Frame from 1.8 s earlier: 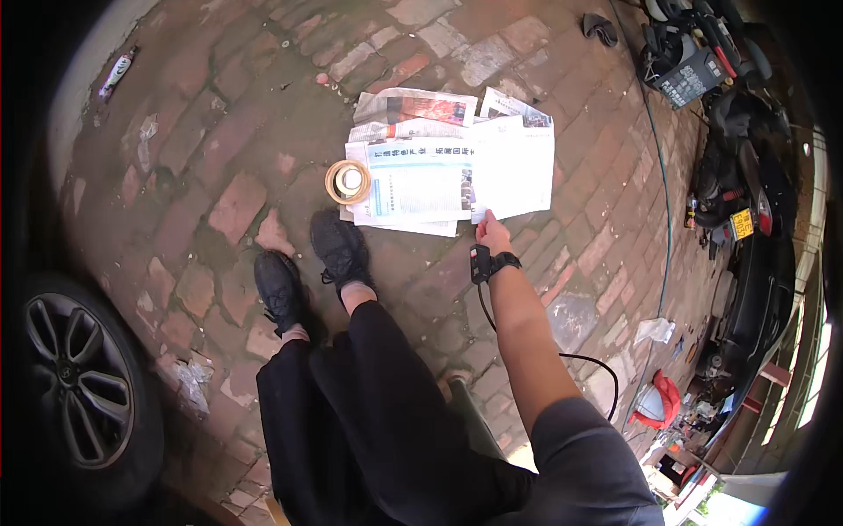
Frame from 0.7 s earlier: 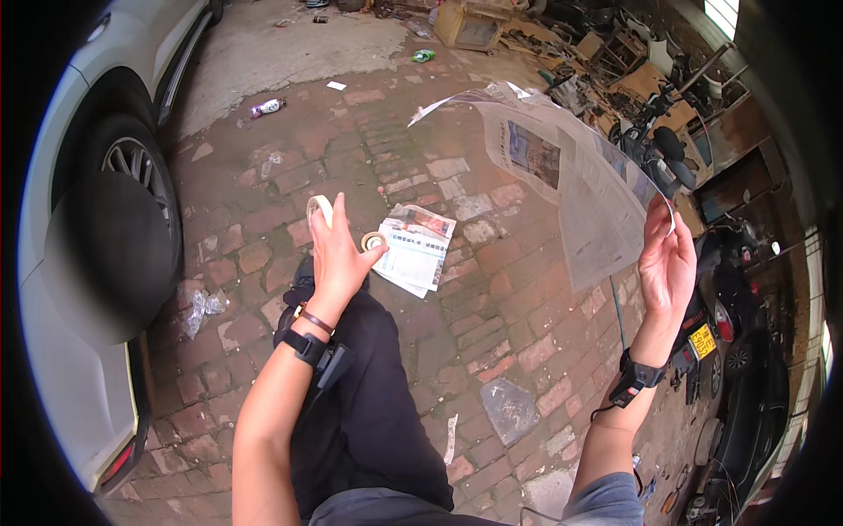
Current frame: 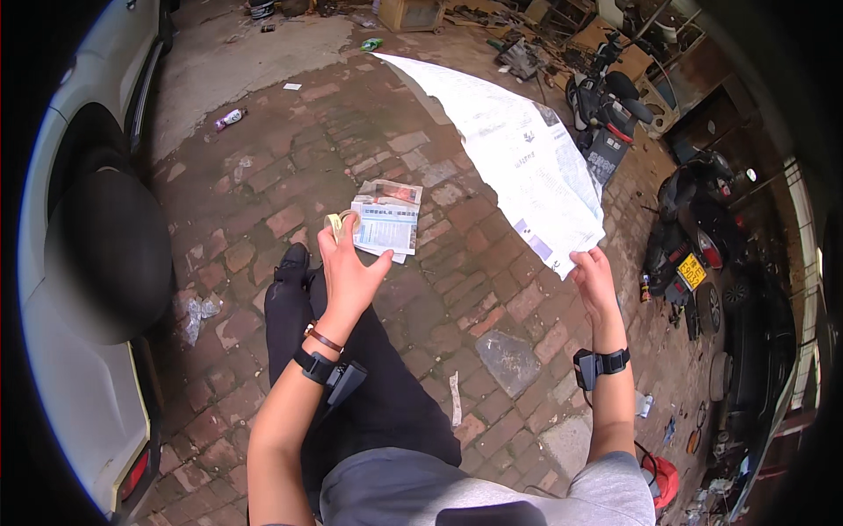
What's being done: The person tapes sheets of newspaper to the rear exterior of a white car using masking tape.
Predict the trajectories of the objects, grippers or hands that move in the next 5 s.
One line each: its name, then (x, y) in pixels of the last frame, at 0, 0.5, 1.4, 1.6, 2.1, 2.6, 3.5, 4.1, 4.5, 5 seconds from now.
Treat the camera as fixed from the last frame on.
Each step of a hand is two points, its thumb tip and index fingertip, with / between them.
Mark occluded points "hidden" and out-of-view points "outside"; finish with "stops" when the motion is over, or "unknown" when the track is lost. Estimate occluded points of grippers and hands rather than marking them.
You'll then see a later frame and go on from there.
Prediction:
large newspaper sheet: (520, 158) (503, 143) (140, 92) (114, 113) (98, 121) (120, 109) (232, 212) (266, 293) (281, 325) (284, 320)
yellow masking tape roll: (336, 227) (420, 98) hidden hidden hidden hidden (135, 329) hidden hidden hidden
left hand: (385, 254)/(354, 216) (429, 137)/(442, 118) unknown
right hand: (573, 253)/(567, 241) (585, 200)/(602, 156) (389, 42)/(388, 37) (360, 64)/(368, 29) (282, 48)/(311, 36) outside/(345, 0) (381, 142)/(381, 144) (400, 253)/(402, 254) (409, 299)/(410, 299) (427, 272)/(426, 268)

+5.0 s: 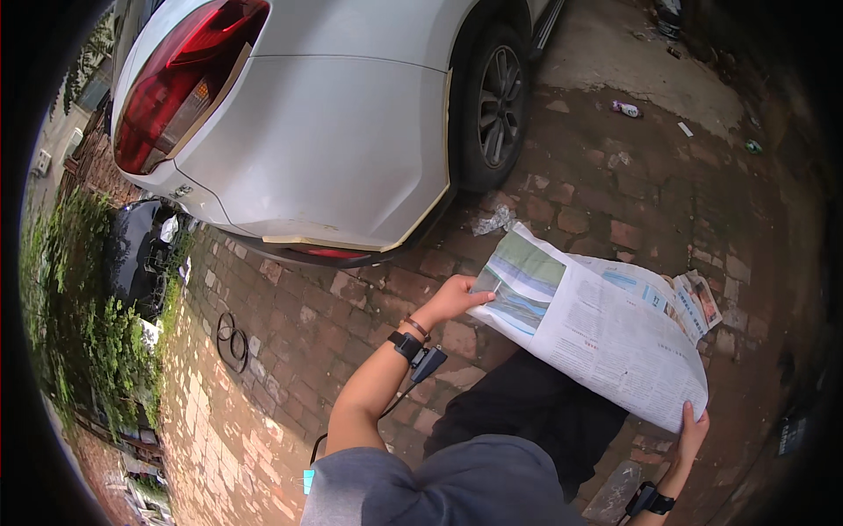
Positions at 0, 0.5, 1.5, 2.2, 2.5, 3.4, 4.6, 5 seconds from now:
large newspaper sheet: (599, 329) (618, 239) (348, 379) (339, 341) (344, 350) (369, 334) (396, 321) (454, 292)
yellow masking tape roll: hidden hidden hidden (261, 374) (289, 365) (274, 356) (306, 380) (341, 383)
left hand: (493, 296)/(491, 295) (449, 248)/(449, 239) (267, 414)/(267, 414) (273, 380)/(269, 374) (303, 387)/(305, 373) (283, 362)/(285, 358) (297, 355)/(304, 364) (347, 346)/(352, 342)
right hand: (690, 401)/(689, 395) (771, 323)/(768, 312) (442, 339)/(441, 330) (445, 317)/(449, 313) (400, 346)/(389, 310) (444, 303)/(481, 285) (530, 243)/(527, 228) (670, 196)/(664, 183)

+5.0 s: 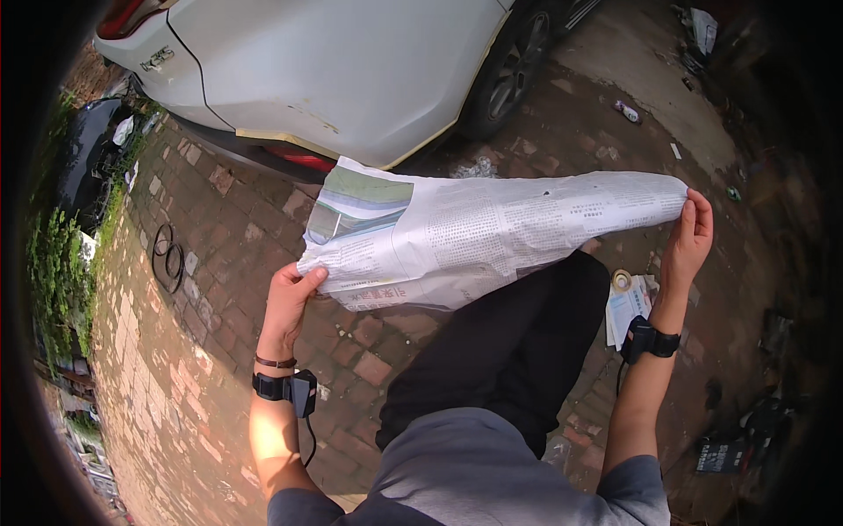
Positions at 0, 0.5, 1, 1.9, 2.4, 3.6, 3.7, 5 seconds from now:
large newspaper sheet: (474, 230) (540, 267) (532, 291) (422, 254) (320, 182) (299, 258) (294, 256) (371, 318)
yellow masking tape roll: (298, 314) (352, 321) (403, 326) (338, 296) hidden (249, 282) (251, 292) (291, 346)
left hand: (323, 272)/(326, 267) (417, 289)/(415, 292) (408, 309)/(411, 310) (329, 260)/(335, 261) (204, 156)/(214, 162) (278, 327)/(266, 329) (280, 336)/(267, 338) (309, 363)/(311, 355)
right hand: (690, 206)/(687, 194) (650, 345)/(650, 338) (634, 358)/(632, 354) (580, 286)/(574, 279) (423, 148)/(428, 149) (329, 239)/(317, 206) (323, 241)/(310, 209) (442, 391)/(438, 385)

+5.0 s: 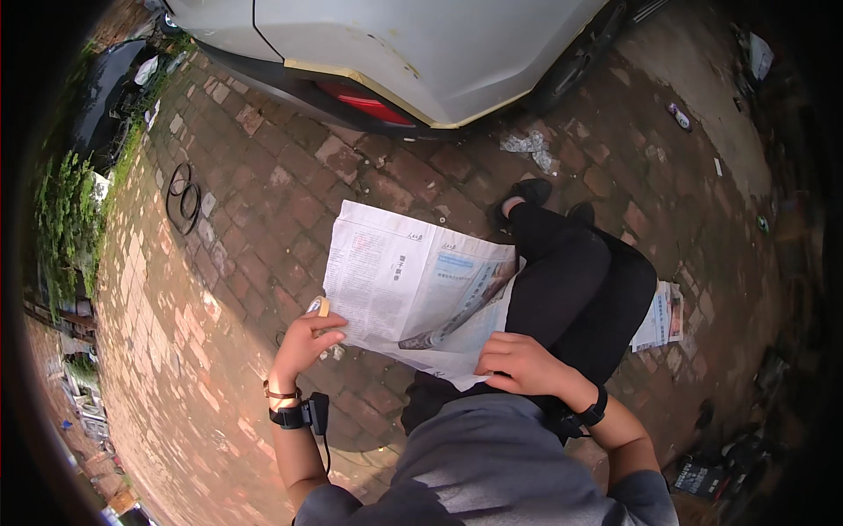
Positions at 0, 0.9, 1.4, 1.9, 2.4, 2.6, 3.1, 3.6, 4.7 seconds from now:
large newspaper sheet: (419, 289) (405, 224) (409, 217) (400, 222) (403, 154) (415, 134) outside (471, 22) (484, 23)
yellow masking tape roll: (320, 310) (306, 220) (349, 180) (247, 176) (242, 212) (230, 111) (219, 1) (330, 58) outside
left hand: (339, 332)/(342, 322) (363, 287)/(362, 252) (357, 248)/(384, 201) (273, 200)/(268, 199) (257, 207)/(258, 216) (269, 137)/(258, 132) (440, 16)/outside (416, 69)/(369, 21) outside
right hand: (488, 378)/(485, 373) (407, 302)/(405, 295) (408, 281)/(405, 271) (468, 233)/(474, 223) (499, 95)/(509, 86) (496, 126)/(501, 102) (616, 77)/(606, 66) (519, 157)/(519, 157) outside

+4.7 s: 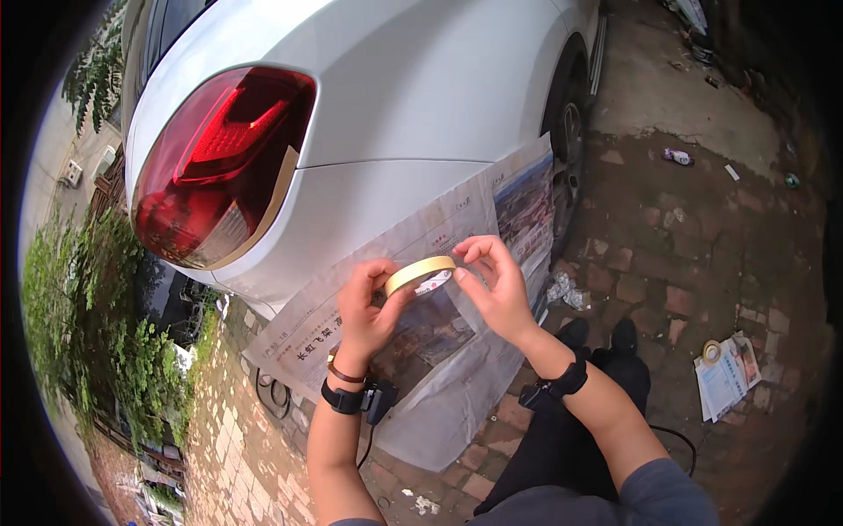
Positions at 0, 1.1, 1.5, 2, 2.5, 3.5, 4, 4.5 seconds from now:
large newspaper sheet: (428, 316) (417, 344) (413, 355) (412, 355) (444, 332) (672, 277) (765, 268) (697, 316)
yellow masking tape roll: (420, 276) (415, 248) (450, 262) (424, 269) (398, 267) (555, 373) (644, 339) hidden
left hand: (405, 289)/(394, 266) (407, 293)/(409, 280) (401, 308)/(407, 283) (421, 319)/(418, 294) (389, 283)/(394, 282) (568, 383)/(562, 369) (663, 326)/(662, 322) (577, 332)/(575, 326)
right hand: (451, 276)/(453, 267) (427, 255)/(412, 258) (435, 262)/(421, 269) (422, 265)/(414, 271) (562, 264)/(564, 258) (769, 288)/(762, 278) unknown

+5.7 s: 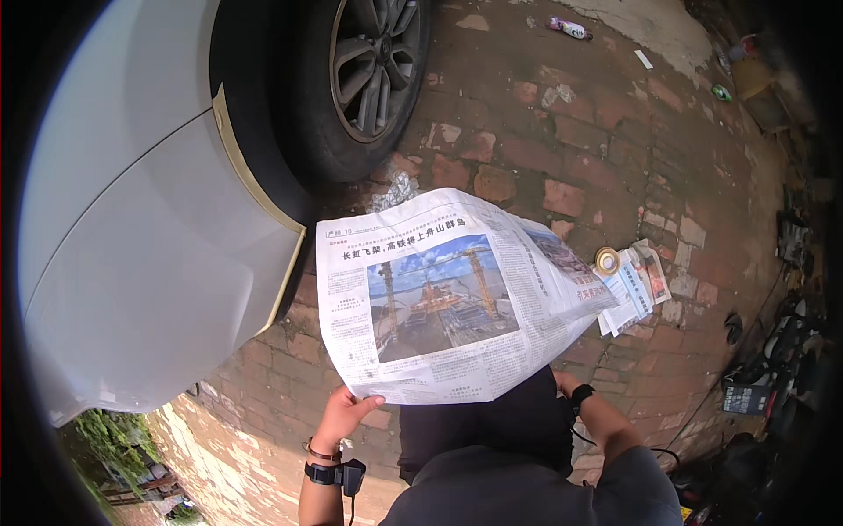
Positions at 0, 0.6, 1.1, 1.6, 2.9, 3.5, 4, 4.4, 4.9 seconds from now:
large newspaper sheet: (454, 296) (429, 287) (460, 290) (493, 292) (513, 309) (515, 311) (496, 322) (532, 322) (493, 350)
yellow masking tape roll: hidden hidden (301, 409) (330, 382) (450, 359) (471, 344) (474, 332) (467, 334) (536, 309)
left hand: (381, 400)/(381, 385) (377, 386)/(368, 372) (319, 405)/(318, 395) (346, 369)/(346, 369) (485, 370)/(499, 346) (505, 367)/(514, 346) (516, 359)/(518, 346) (526, 357)/(522, 344) (575, 348)/(573, 341)
right hand: (525, 378)/(524, 365) (619, 209)/(615, 194) (669, 188)/(654, 179) (652, 275)/(647, 270) (592, 336)/(591, 313) (535, 362)/(540, 350) (632, 305)/(635, 299) (598, 322)/(606, 312) (652, 316)/(659, 312)

